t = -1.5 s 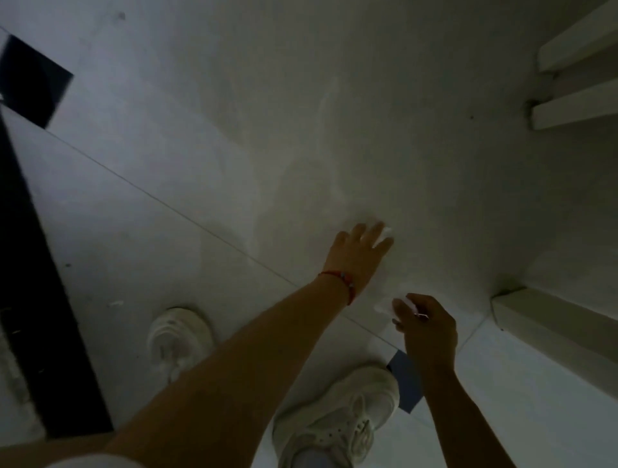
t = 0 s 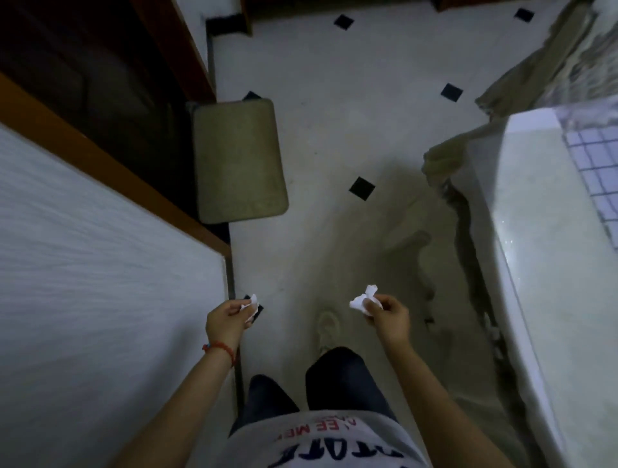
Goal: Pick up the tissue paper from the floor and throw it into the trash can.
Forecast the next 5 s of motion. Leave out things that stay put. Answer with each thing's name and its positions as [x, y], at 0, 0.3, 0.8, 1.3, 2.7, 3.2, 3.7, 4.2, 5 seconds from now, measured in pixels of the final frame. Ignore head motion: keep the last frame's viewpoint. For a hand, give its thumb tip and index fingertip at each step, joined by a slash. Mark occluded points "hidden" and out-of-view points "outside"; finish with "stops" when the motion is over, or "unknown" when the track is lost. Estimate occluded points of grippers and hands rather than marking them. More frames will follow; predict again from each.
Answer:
crumpled white tissue: [365, 300] [362, 222] [371, 155] [419, 128] outside outside outside outside outside
small crumpled white tissue: [251, 304] [240, 220] [231, 79] outside outside outside outside outside outside
left hand: [258, 301]/[254, 303] [244, 209]/[240, 211] [236, 59]/[233, 59] outside outside outside outside outside outside
right hand: [364, 302]/[363, 306] [359, 198]/[357, 204] [361, 90]/[360, 84] [428, 43]/[424, 44] outside outside outside outside outside

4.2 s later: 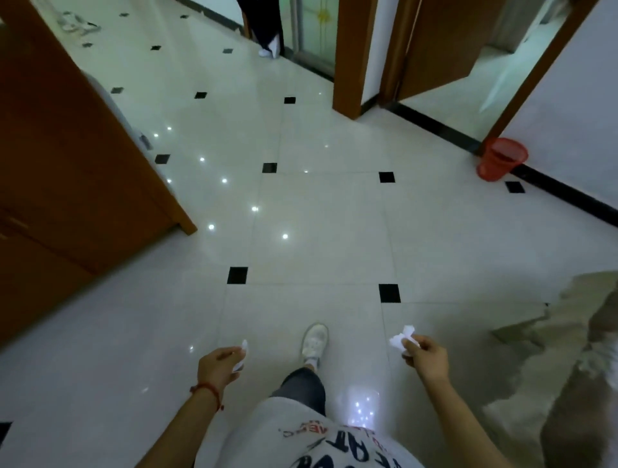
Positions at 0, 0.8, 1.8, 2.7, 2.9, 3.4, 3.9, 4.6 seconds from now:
crumpled white tissue: [404, 339] [477, 267] [533, 171] [514, 164] [503, 170] [502, 166] [494, 165] [494, 165]
small crumpled white tissue: [241, 354] [377, 189] [473, 103] [488, 141] [486, 150] [490, 159] [496, 159] [496, 159]
left hand: [248, 346]/[246, 354] [412, 141]/[407, 144] [518, 46]/[514, 48] [533, 93]/[531, 93] [528, 107]/[526, 105] [524, 117]/[514, 121] [526, 98]/[520, 102] [546, 78]/[544, 75]
right hand: [405, 342]/[404, 343] [491, 214]/[488, 216] [561, 103]/[560, 108] [552, 106]/[550, 111] [539, 119]/[537, 124] [537, 122]/[533, 128] [559, 116]/[554, 123] [562, 102]/[559, 112]

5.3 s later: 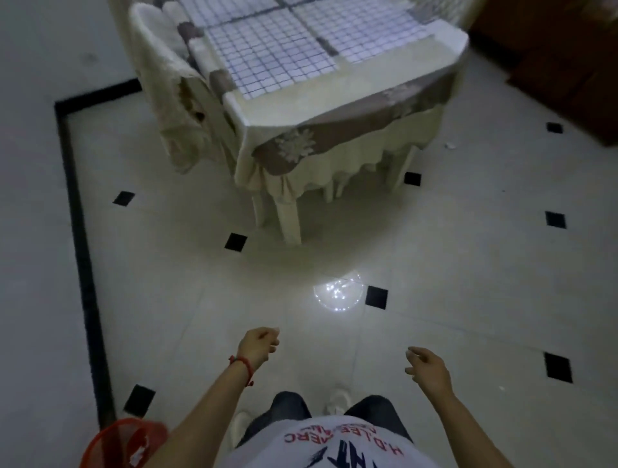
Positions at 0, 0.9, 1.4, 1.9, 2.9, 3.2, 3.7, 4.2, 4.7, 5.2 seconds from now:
crumpled white tissue: [449, 146] [449, 146] [449, 146] [449, 146] [449, 146] [449, 146] [448, 145] [445, 158] [453, 122] [483, 58]
left hand: [277, 330]/[280, 337] [476, 166]/[477, 171] [547, 123]/[546, 128] [517, 81]/[514, 89] [484, 48]/[489, 48] [461, 83]/[460, 89] [439, 136]/[440, 140] [439, 145]/[439, 149] [441, 112]/[442, 114] [469, 45]/[474, 42]
right hand: [407, 354]/[406, 351] [592, 230]/[586, 231] outside [617, 82]/[610, 86] [521, 40]/[517, 46] [493, 82]/[490, 85] [454, 133]/[448, 133] [449, 146]/[448, 147] [458, 108]/[458, 111] [491, 42]/[493, 43]

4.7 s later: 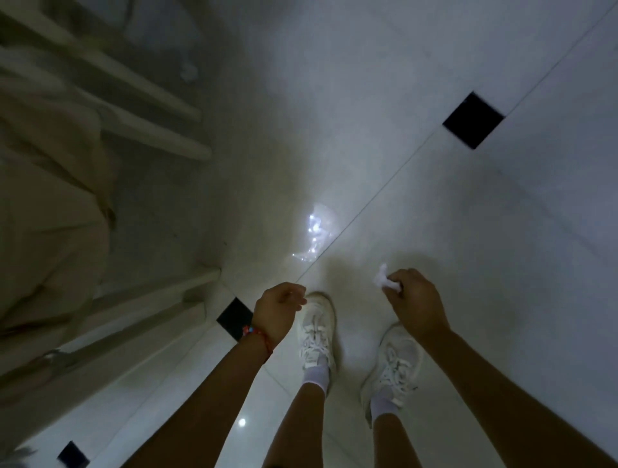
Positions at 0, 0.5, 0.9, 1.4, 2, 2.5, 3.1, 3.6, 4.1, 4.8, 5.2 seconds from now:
crumpled white tissue: [386, 279] [554, 279] hidden hidden hidden outside outside [265, 1] [258, 12] [273, 19] outside
small crumpled white tissue: [188, 70] [188, 70] [188, 70] [188, 70] [188, 70] [188, 70] [188, 70] [188, 70] [186, 68] [236, 33] outside
left hand: [296, 290]/[305, 289] [265, 346]/[300, 376] unknown
right hand: [388, 283]/[389, 288] outside unknown

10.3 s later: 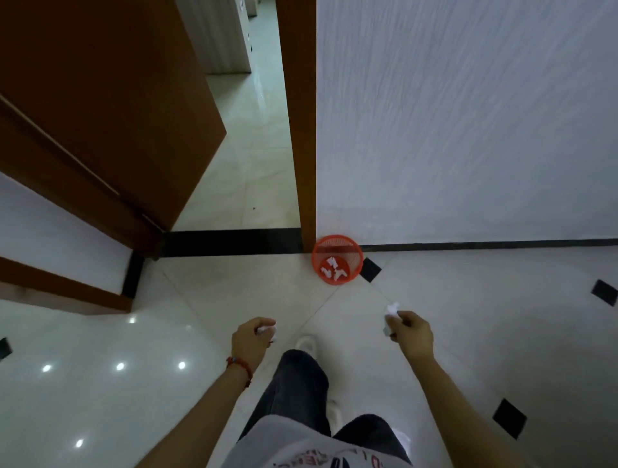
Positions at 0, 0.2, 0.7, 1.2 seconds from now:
crumpled white tissue: [391, 316] [380, 274] [359, 250] [347, 257]
small crumpled white tissue: [267, 331] [279, 288] [317, 248] [324, 260]
left hand: [270, 328]/[276, 325] [281, 288]/[287, 284] [319, 248]/[321, 248] [326, 260]/[326, 260]
right hand: [388, 315]/[387, 328] [378, 273]/[377, 284] [359, 251]/[358, 254] [346, 258]/[346, 262]

